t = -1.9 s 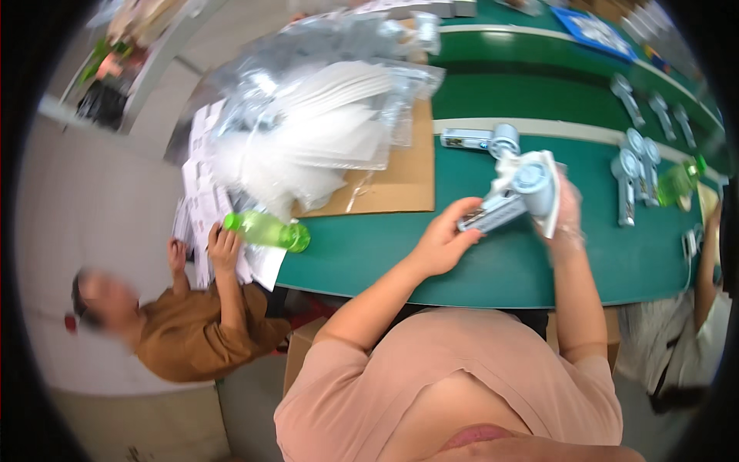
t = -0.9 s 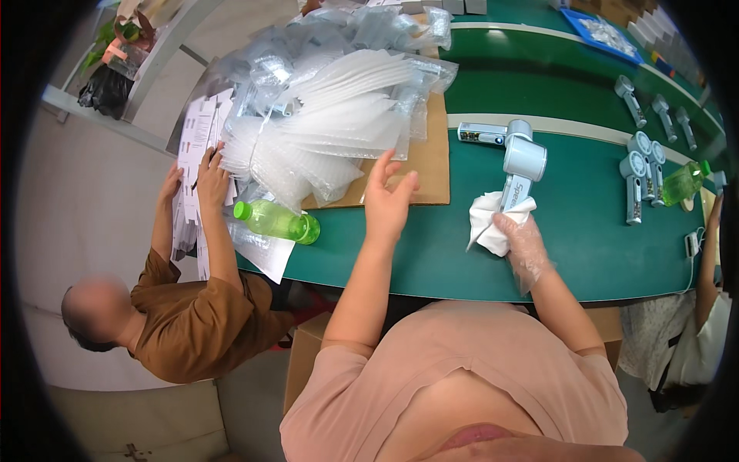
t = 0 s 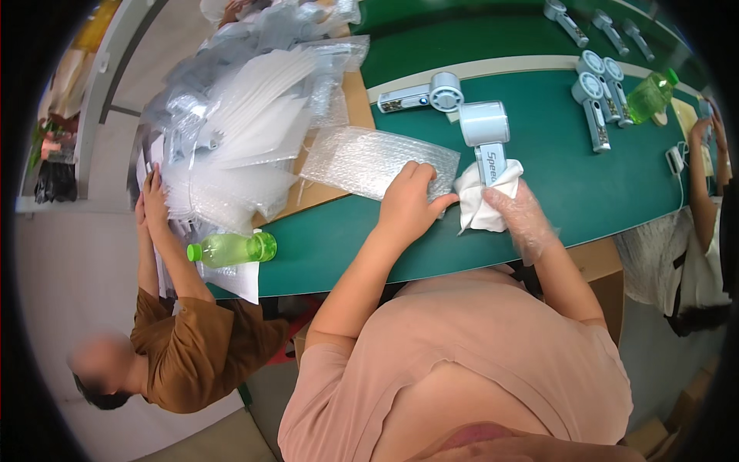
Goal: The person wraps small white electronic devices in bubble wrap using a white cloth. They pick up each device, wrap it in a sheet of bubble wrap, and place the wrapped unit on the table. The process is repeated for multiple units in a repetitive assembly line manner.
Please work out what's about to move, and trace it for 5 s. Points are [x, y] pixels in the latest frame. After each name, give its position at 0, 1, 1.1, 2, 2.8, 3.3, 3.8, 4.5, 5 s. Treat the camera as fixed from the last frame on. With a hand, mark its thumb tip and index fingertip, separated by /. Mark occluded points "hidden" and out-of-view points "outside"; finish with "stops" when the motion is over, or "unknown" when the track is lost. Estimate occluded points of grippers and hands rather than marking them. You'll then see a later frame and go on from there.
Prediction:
light blue handheld fan: [488, 144] [453, 190] [459, 197] [446, 173] [309, 96] hidden hidden hidden hidden
white cloth: [483, 199] [478, 218] [479, 219] [477, 216] [534, 126] [515, 125] [496, 129] [507, 128] [513, 126]
bubble wrap bag: [379, 162] [387, 148] [389, 139] [424, 152] [308, 93] hidden hidden hidden hidden
bundle of bubble wrap bags: [242, 139] [242, 139] [242, 139] [242, 139] [242, 139] [242, 139] [242, 139] [242, 132] [219, 169]
left hand: [443, 193]/[429, 182] [442, 175]/[445, 173] [448, 185]/[451, 184] [445, 170]/[445, 162] [261, 57]/[272, 52] [219, 58]/[210, 52] [367, 54]/[318, 42] [184, 85]/[154, 101] [196, 77]/[159, 75]
right hand: [486, 190]/[487, 171] [462, 202]/[463, 203] [460, 204]/[462, 206] [469, 223]/[463, 191] [519, 134]/[519, 119] [528, 112]/[512, 120] [515, 111]/[494, 119] [519, 109]/[502, 117] [532, 109]/[504, 107]

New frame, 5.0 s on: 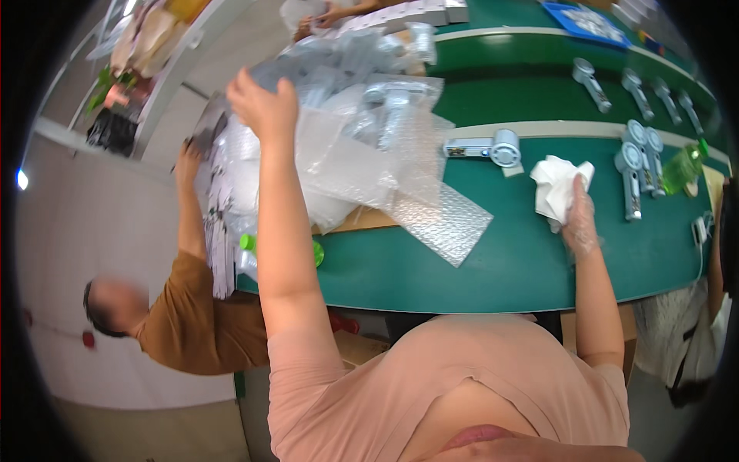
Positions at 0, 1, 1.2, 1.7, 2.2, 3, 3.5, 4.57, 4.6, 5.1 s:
light blue handheld fan: [590, 83] [590, 83] [590, 83] [590, 83] [590, 83] [590, 83] [590, 83] [590, 83] [590, 83] [570, 61]
white cloth: [558, 187] [559, 189] [540, 199] [527, 207] [441, 247] [441, 250] [511, 204] [608, 76] [591, 71] [552, 95]
green plastic bottle: [283, 249] [283, 249] [283, 249] [283, 250] [380, 268] [323, 262] [281, 245] stops
bubble wrap bag: [419, 162] [472, 217] [469, 214] [453, 214] [453, 214] [453, 214] [453, 214] [474, 215] stops
left hand: [281, 81]/[247, 69] [452, 251]/[462, 231] [475, 254]/[477, 232] [291, 244]/[259, 249] [381, 292]/[364, 250] [345, 279]/[312, 248] [293, 248]/[262, 258] [515, 243]/[513, 235] stops
right hand: [576, 173]/[553, 168] [598, 174]/[566, 158] [586, 179]/[557, 167] [567, 187]/[537, 171] [470, 210]/[432, 217] [467, 214]/[438, 221] [552, 188]/[521, 178] [596, 79]/[600, 76] [582, 71]/[592, 66] [566, 80]/[557, 83]

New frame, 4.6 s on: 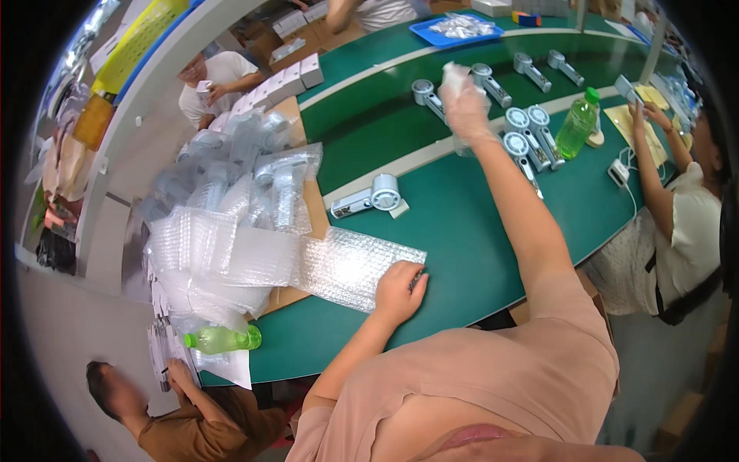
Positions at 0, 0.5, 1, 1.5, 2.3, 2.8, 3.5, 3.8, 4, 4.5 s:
light blue handheld fan: [430, 99] [423, 89] [427, 227] [398, 274] [441, 213] [455, 238] [416, 279] [423, 283] [412, 254] [401, 260]
white cloth: [454, 81] [426, 119] [405, 234] [408, 241] [417, 249] [471, 281] [454, 299] [444, 300] [443, 293] [432, 295]
bubble wrap bag: [372, 266] [370, 264] [358, 264] [358, 264] [358, 264] [369, 266] [360, 257] [353, 254] [376, 207] [377, 242]
left hand: [424, 273]/[421, 266] [427, 272]/[424, 267] [431, 267]/[422, 241] [402, 291]/[385, 264] [426, 297]/[416, 285] [404, 276]/[401, 276] [391, 257]/[390, 260] [416, 280]/[416, 275] [405, 289]/[397, 278] [395, 277]/[389, 262]
right hand: [444, 86]/[455, 75] [435, 99]/[429, 105] [443, 218]/[420, 221] [408, 247]/[409, 216] [425, 250]/[422, 228] [468, 273]/[471, 248] [436, 294]/[440, 287] [426, 291]/[428, 287] [436, 272]/[429, 267] [420, 270]/[416, 276]

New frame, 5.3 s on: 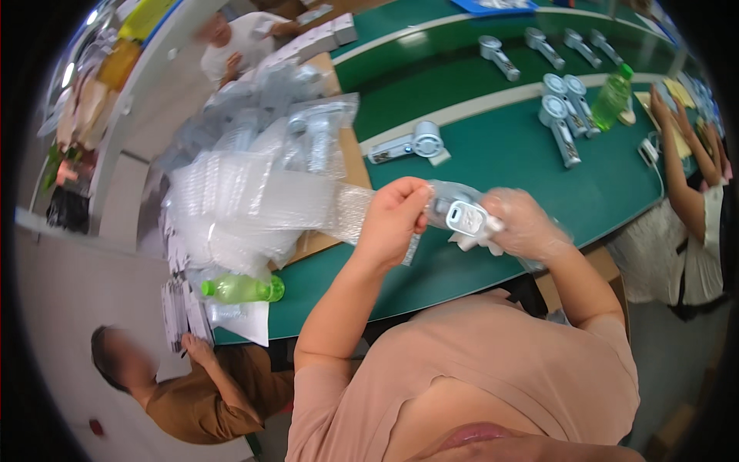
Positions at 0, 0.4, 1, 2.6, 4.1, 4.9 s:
light blue handheld fan: [499, 57] [499, 57] [499, 57] [436, 215] [444, 189] [462, 186]
white cloth: [482, 234] [501, 218] [530, 145] [447, 181] [443, 209] [495, 217]
bubble wrap bag: [360, 217] [360, 217] [360, 217] [360, 217] [360, 217] [388, 208]
left hand: [430, 190]/[434, 197] [421, 158]/[425, 168] [196, 112]/[183, 117] [450, 225]/[436, 201] [452, 247]/[447, 231] [427, 225]/[426, 225]
right hand: [483, 233]/[481, 218] [490, 214]/[498, 195] [560, 127]/[535, 120] [474, 189]/[467, 165] [436, 206]/[429, 195] [484, 220]/[484, 200]

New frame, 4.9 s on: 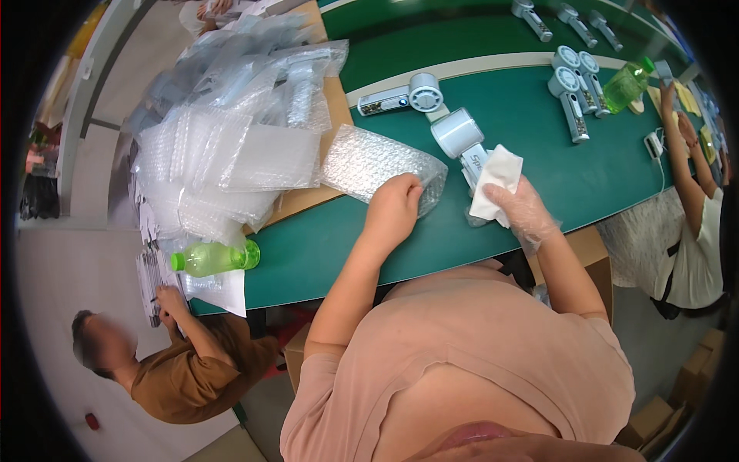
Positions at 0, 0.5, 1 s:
light blue handheld fan: [464, 148] [440, 196] [421, 182]
white cloth: [495, 185] [483, 208] [470, 214]
bubble wrap bag: [381, 167] [375, 167] [384, 141]
left hand: [419, 188]/[417, 187] [411, 175]/[411, 178] [452, 209]/[452, 204]
right hand: [485, 187]/[483, 165] [472, 209]/[471, 208] [455, 211]/[450, 217]

